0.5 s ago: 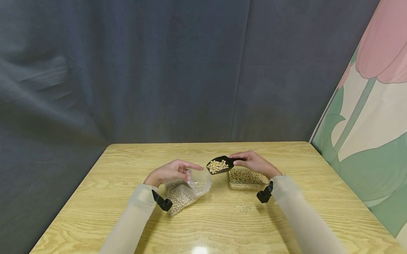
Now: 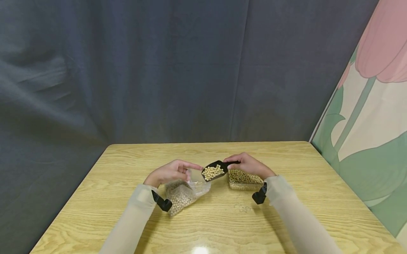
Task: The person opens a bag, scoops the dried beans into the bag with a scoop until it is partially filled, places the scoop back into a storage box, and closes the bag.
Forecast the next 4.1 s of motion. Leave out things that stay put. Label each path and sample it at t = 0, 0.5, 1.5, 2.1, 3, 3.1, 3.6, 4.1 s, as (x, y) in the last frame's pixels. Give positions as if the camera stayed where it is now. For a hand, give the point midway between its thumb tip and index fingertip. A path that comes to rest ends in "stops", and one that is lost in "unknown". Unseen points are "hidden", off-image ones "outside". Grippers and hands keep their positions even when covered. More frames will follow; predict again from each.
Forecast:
black plastic scoop: (217, 170) (215, 170) (214, 170) (213, 170) (212, 169) (212, 169) (216, 166) (230, 161)
right hand: (229, 164) (227, 165) (226, 164) (224, 163) (222, 163) (222, 163) (228, 161) (243, 156)

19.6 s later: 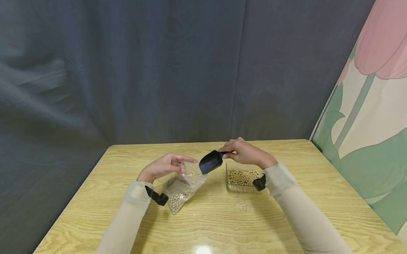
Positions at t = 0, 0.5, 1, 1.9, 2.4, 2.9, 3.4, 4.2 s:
black plastic scoop: (212, 161) (223, 159) (238, 163) (245, 171) stops
right hand: (225, 156) (238, 155) (252, 159) (258, 169) (258, 166) (251, 154) (230, 156) (206, 178)

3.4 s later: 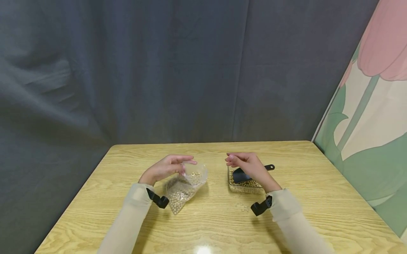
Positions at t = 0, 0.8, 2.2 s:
right hand: (232, 156) (208, 179) (214, 171)

